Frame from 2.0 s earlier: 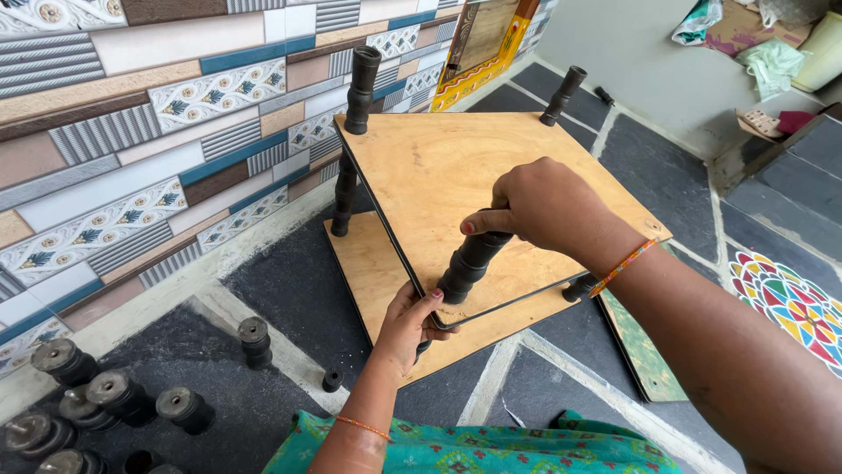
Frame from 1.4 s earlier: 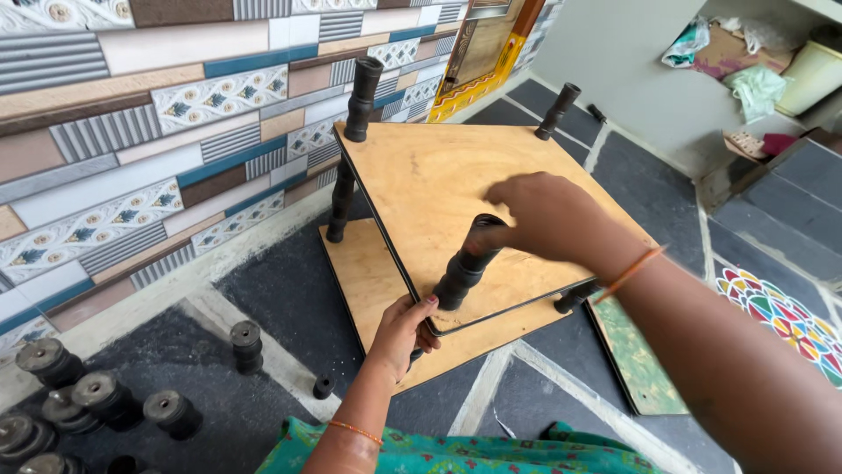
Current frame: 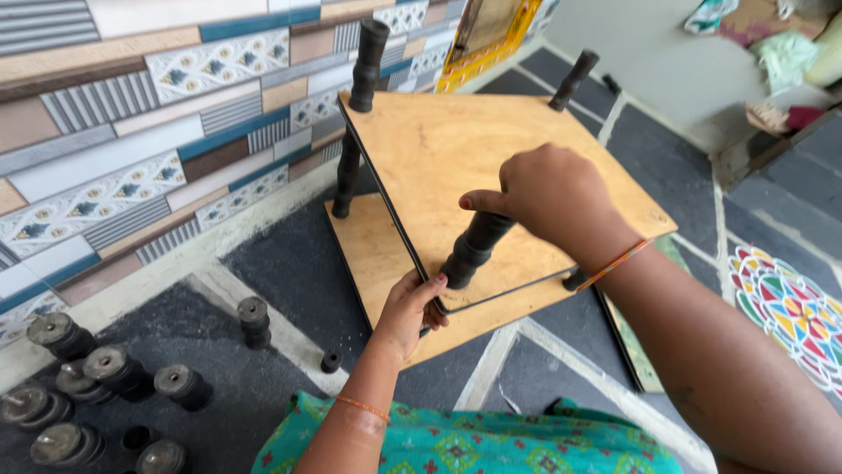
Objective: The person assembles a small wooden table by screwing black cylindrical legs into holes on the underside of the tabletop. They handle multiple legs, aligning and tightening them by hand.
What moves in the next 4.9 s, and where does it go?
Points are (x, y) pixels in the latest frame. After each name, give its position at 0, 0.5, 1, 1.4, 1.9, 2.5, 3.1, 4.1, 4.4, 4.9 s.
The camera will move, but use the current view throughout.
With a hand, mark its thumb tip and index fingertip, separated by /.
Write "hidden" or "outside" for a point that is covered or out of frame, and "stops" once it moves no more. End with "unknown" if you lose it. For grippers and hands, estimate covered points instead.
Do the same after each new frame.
black leg with open threaded end: (472, 250) (479, 255) (478, 252) (476, 254) (480, 253) (479, 256) (483, 254) (492, 245) (491, 241) (489, 238)
left hand: (440, 275)/(440, 286) (444, 281)/(436, 261) (444, 278)/(442, 276) (442, 283)/(442, 280) (440, 284)/(441, 278) (450, 298)/(443, 287) (461, 315)/(452, 288) (488, 332)/(455, 269) (478, 308)/(467, 291) (477, 303)/(465, 283)
right hand: (479, 211)/(533, 206) (489, 219)/(532, 213) (490, 214)/(532, 207) (495, 223)/(489, 213) (504, 249)/(491, 211) (482, 243)/(486, 199) (497, 236)/(500, 217) (540, 258)/(463, 191) (520, 260)/(492, 223) (489, 236)/(495, 209)

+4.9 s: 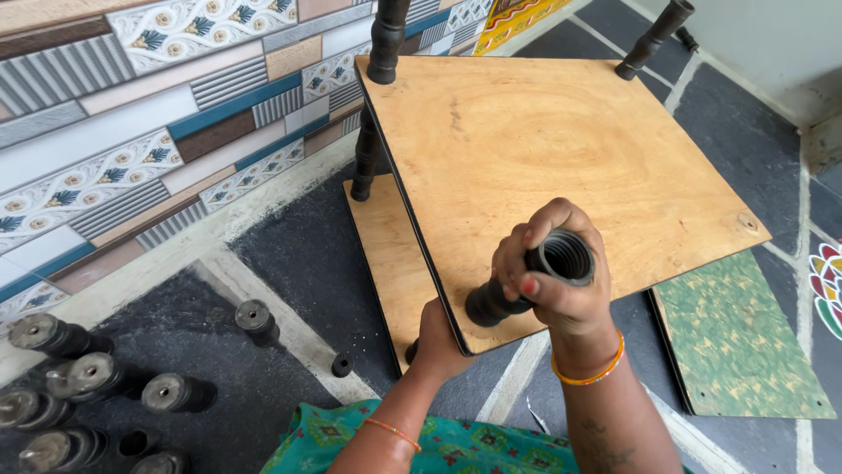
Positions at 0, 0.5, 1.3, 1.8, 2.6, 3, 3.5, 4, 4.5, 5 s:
two-tier wooden table: (542, 171) (540, 184) (533, 169) (531, 174) (539, 187) (546, 170) (541, 182) (548, 204) (539, 187) (542, 167)
black leg with open threaded end: (524, 282) (525, 281) (535, 280) (520, 278) (519, 287) (515, 283) (519, 283) (440, 251) (348, 125) (348, 125)
left hand: (501, 327)/(489, 300) (506, 325)/(483, 298) (508, 360)/(503, 316) (508, 358)/(499, 313) (513, 373)/(505, 327) (508, 350)/(492, 297) (508, 359)/(495, 308) (411, 334)/(417, 285) (372, 271)/(372, 252) (328, 186)/(324, 189)
right hand: (524, 281)/(536, 239) (522, 245)/(553, 236) (543, 302)/(547, 251) (515, 269)/(538, 236) (539, 332)/(527, 262) (515, 290)/(534, 246) (512, 275)/(538, 240) (401, 221)/(446, 197) (730, 279)/(805, 269) (724, 310)/(739, 317)

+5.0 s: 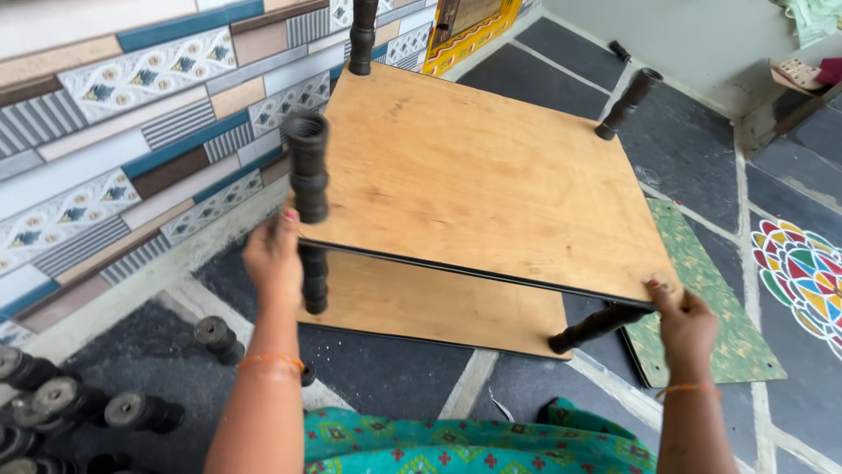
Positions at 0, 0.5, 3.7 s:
two-tier wooden table: (480, 178) (498, 193) (380, 269)
black leg with flat holed end: (71, 400) (71, 400) (81, 357)
left hand: (291, 214)/(289, 217) (276, 246)/(267, 245) (120, 352)/(79, 318)
right hand: (654, 285)/(670, 290) (645, 312)/(673, 300) (489, 259)/(487, 233)

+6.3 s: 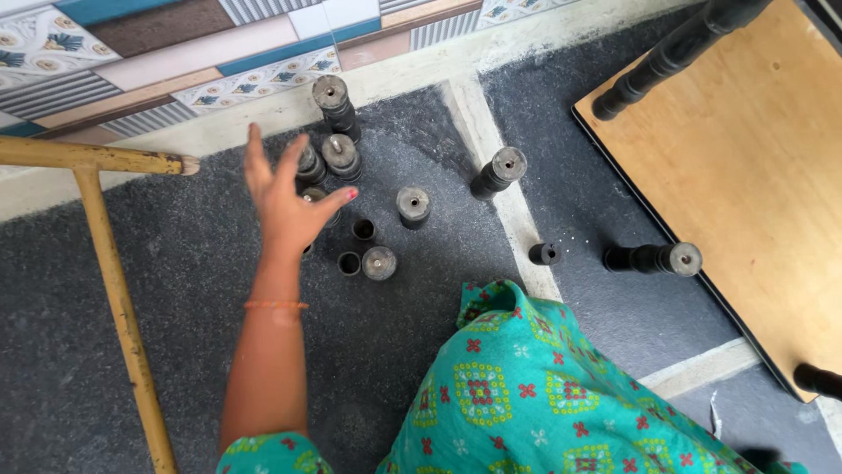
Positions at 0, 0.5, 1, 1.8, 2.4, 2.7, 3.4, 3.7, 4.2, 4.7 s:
three black legs with bolts: (324, 171) (341, 172) (334, 166) (605, 137) (572, 147) stops
black leg with flat holed end: (499, 172) (499, 172) (499, 172) (499, 172) (499, 172) (499, 172) (499, 172) (499, 172) (497, 158) (552, 113)
left hand: (351, 195)/(302, 145) (350, 150)/(338, 142) (330, 137)/(318, 142) (591, 96)/(586, 85) (591, 123)/(581, 119) (588, 131)/(581, 123) (593, 169)/(585, 102) (588, 187)/(603, 73) (491, 110)/(493, 93) (562, 70)/(575, 58)

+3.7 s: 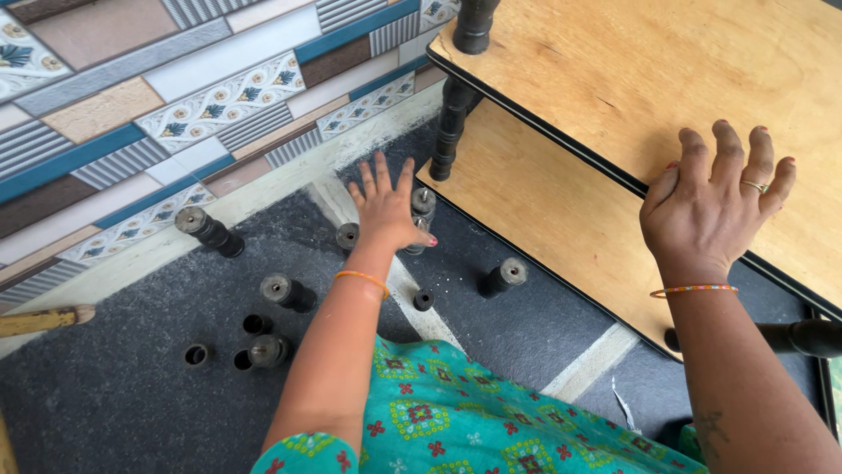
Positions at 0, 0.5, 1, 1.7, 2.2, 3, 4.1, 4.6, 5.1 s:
black leg with flat holed end: (349, 238) (351, 239) (392, 193) (393, 164) stops
black leg with flat holed end: (288, 292) (288, 292) (288, 292) (288, 292) (335, 183) (360, 157) stops
black leg with flat holed end: (209, 232) (209, 232) (209, 232) (209, 232) (209, 232) (219, 231) (345, 188) stops
black leg with bolt: (268, 352) (268, 352) (268, 352) (268, 352) (268, 352) (268, 352) (268, 352) (306, 306) (387, 238)
left hand: (432, 242)/(409, 158) (339, 204)/(339, 191) (391, 161)/(398, 151) (309, 302)/(285, 237) (334, 196)/(326, 169) (241, 233)/(193, 193) (300, 291)/(272, 232) (323, 312)/(311, 292) (398, 243)/(382, 214)

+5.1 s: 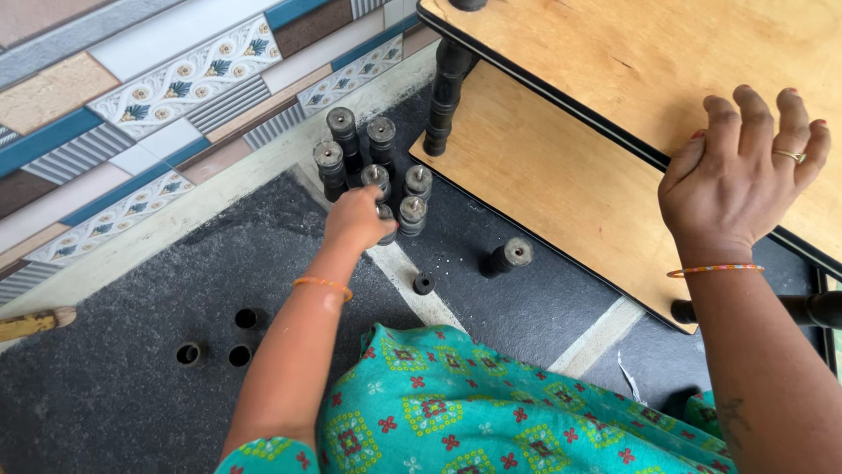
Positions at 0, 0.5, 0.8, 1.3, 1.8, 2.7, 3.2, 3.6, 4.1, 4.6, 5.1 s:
black leg with flat holed end: (508, 257) (508, 257) (508, 257) (508, 257) (508, 257) (508, 257) (508, 257) (508, 257) (508, 257) (508, 257) (524, 283)
three short black cups: (225, 342) (225, 342) (243, 311) (355, 242) stops
small black cap: (422, 283) (422, 283) (422, 283) (422, 283) (422, 283) (422, 283) (422, 283) (422, 283) (471, 246) hidden hidden
left hand: (394, 227)/(376, 195) (255, 340)/(190, 323) (281, 309)/(253, 292) (376, 250)/(361, 228) (377, 254)/(331, 211) (360, 272)/(322, 238) (370, 266)/(321, 236) (422, 286)/(427, 252) (484, 260)/(484, 251) (539, 285)/(528, 234) (546, 268)/(514, 251)

